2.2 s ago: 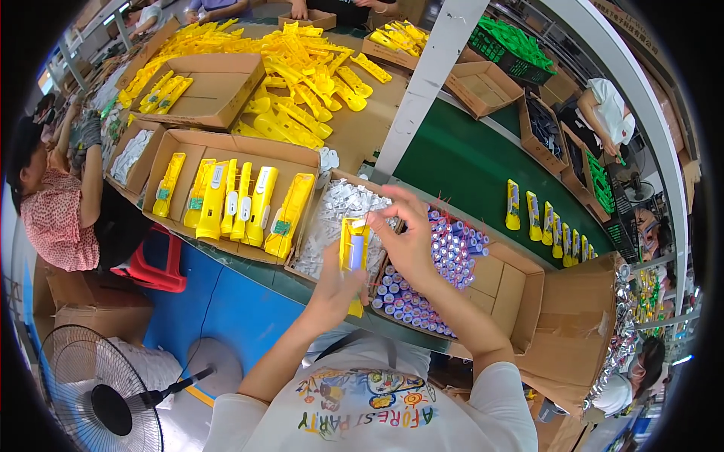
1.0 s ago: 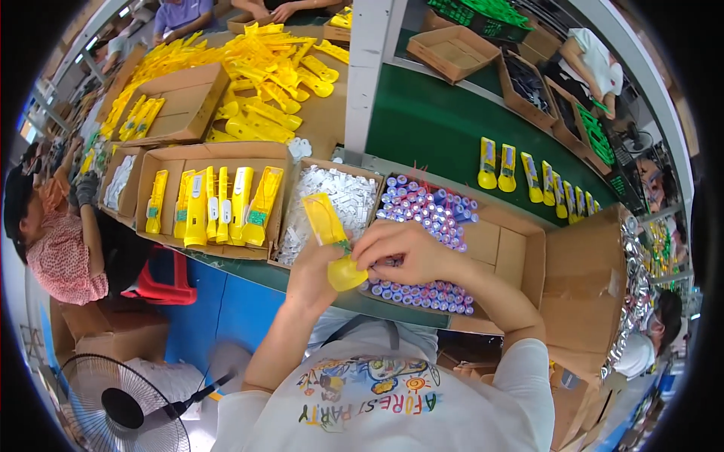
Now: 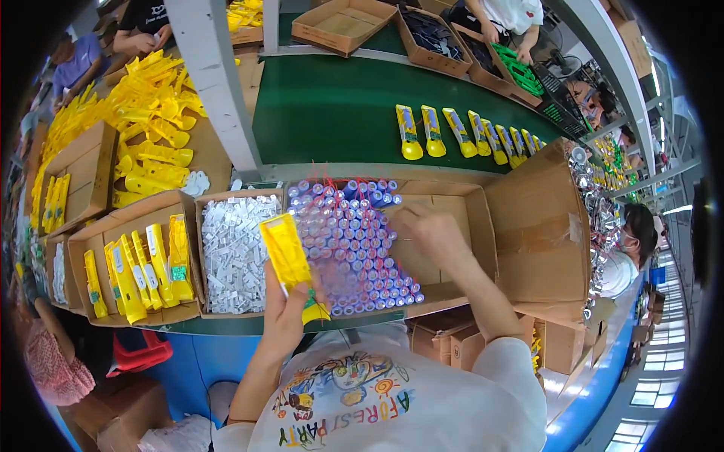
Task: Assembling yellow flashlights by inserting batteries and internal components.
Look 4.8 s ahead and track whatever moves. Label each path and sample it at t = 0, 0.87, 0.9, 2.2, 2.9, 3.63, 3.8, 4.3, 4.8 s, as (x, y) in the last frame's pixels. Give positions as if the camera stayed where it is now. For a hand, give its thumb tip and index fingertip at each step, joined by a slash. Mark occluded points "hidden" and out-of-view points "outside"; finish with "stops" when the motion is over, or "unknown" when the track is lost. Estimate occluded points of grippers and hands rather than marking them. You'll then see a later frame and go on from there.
yellow flashlight shell: (293, 267) (264, 291) (259, 291) (258, 289) (398, 145) (408, 141) stops
yellow flashlight shell: (179, 258) (179, 258) (179, 258) (179, 258) (144, 255) (284, 274) (297, 264) (325, 280) (311, 286)
purple cylindrical battery: hidden (259, 271) (252, 272) (256, 281) (335, 201) (414, 130) stops
purple cylindrical battery: hidden hidden hidden hidden hidden hidden hidden (393, 229) (309, 264)
left hand: (309, 285)/(302, 254) (280, 302)/(267, 264) (272, 302)/(263, 266) (274, 296)/(267, 279) (174, 263)/(157, 250) (288, 298)/(277, 259) (292, 286)/(287, 255) (324, 295)/(326, 264) (308, 306)/(298, 263)
right hand: (391, 239)/(386, 227) (299, 301)/(270, 283) (295, 302)/(266, 284) (248, 252)/(274, 240) (370, 122)/(359, 100) (297, 287)/(302, 277) (309, 294)/(315, 289) (402, 239)/(398, 224) (327, 304)/(305, 290)

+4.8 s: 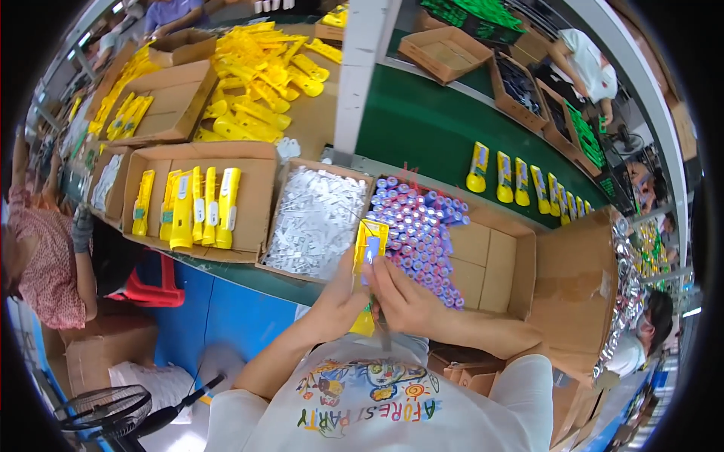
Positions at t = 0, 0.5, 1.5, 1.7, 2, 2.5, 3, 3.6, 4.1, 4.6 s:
yellow flashlight shell: (368, 271) (293, 263) (325, 271) (329, 264) (436, 154) (480, 154) stops
yellow flashlight shell: (227, 207) (227, 207) (227, 207) (227, 207) (227, 207) (222, 207) (316, 241) (362, 253) (382, 276) (283, 260)
purple cylindrical battery: (371, 251) (286, 248) (321, 255) (330, 254) (445, 141) (483, 147) stops
purple cylindrical battery: hidden hidden hidden hidden hidden hidden hidden hidden (391, 273) (276, 247)
left hand: (360, 288)/(363, 247) (297, 272)/(289, 242) (328, 272)/(324, 246) (338, 273)/(329, 244) (266, 224)/(266, 212) (224, 203)/(224, 194) (332, 270)/(327, 223) (363, 276)/(362, 239) (388, 295)/(383, 255) (289, 260)/(289, 247)
right hand: (378, 291)/(365, 270) (337, 223)/(341, 216) (338, 226)/(345, 220) (345, 226)/(355, 220) (463, 126)/(458, 120) (431, 160)/(422, 149) (366, 266)/(356, 264) (448, 247)/(452, 239) (394, 284)/(396, 279) (332, 239)/(328, 228)

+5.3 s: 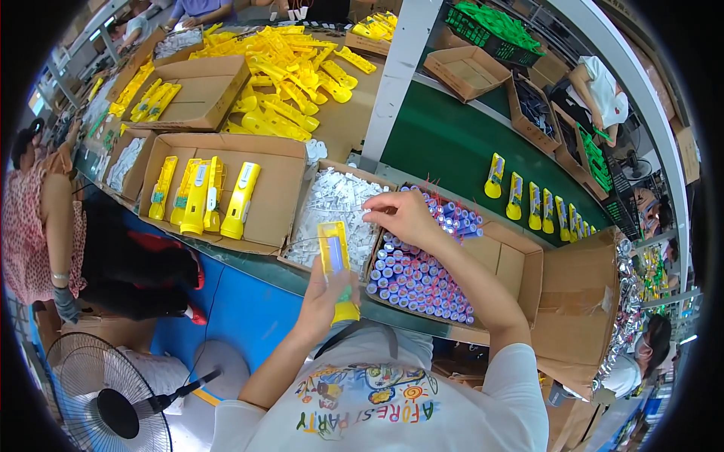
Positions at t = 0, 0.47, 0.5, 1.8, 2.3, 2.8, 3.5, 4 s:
yellow flashlight shell: (337, 269) (345, 269) (345, 268) (388, 265) (401, 276) (407, 266) (504, 175) (504, 175)
yellow flashlight shell: (241, 200) (241, 200) (241, 200) (241, 200) (241, 200) (241, 200) (241, 194) (380, 235)
purple cylindrical battery: (335, 253) (345, 253) (346, 254) (394, 249) (409, 264) (414, 260) (506, 168) (506, 168)
small white plastic piece: (366, 211) (345, 229) (345, 230) (399, 215) (420, 231) (424, 225) hidden hidden
left hand: (345, 273)/(343, 261) (349, 272)/(348, 250) (349, 272)/(348, 250) (396, 260)/(404, 250) (411, 281)/(417, 266) (399, 269)/(400, 249) (238, 200)/(245, 197) (392, 263)/(388, 219)
right hand: (366, 218)/(366, 207) (352, 228)/(367, 227) (352, 230)/(369, 230) (415, 228)/(403, 219) (428, 239)/(426, 229) (435, 221)/(426, 213) (467, 168)/(463, 161) (411, 254)/(411, 247)

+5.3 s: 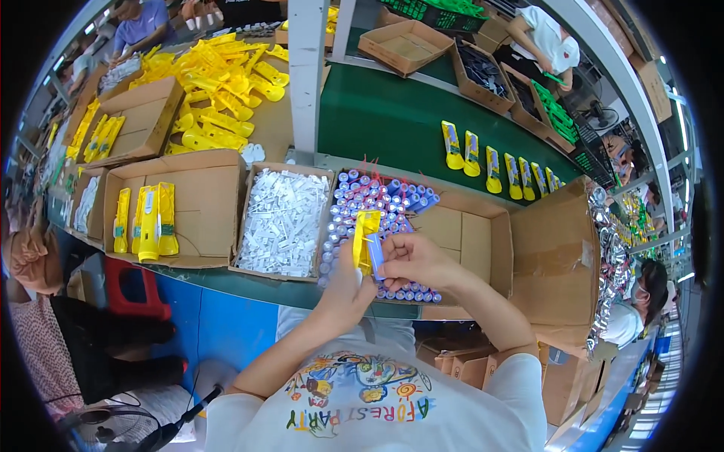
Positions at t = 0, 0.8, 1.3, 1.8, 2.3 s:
yellow flashlight shell: (366, 254) (274, 266) (290, 269) (293, 270) (327, 242)
purple cylindrical battery: (376, 255) (279, 250) (301, 252) (304, 254) (348, 236)
small white plastic piece: hidden (305, 220) (288, 217) (305, 221) hidden
left hand: (367, 276)/(360, 235) (291, 275)/(284, 249) (300, 268)/(307, 251) (310, 272)/(309, 251) (314, 265)/(315, 239)
right hand: (377, 272)/(380, 265) (308, 229)/(307, 221) (296, 217)/(290, 209) (306, 215)/(306, 207) (364, 187)/(358, 184)

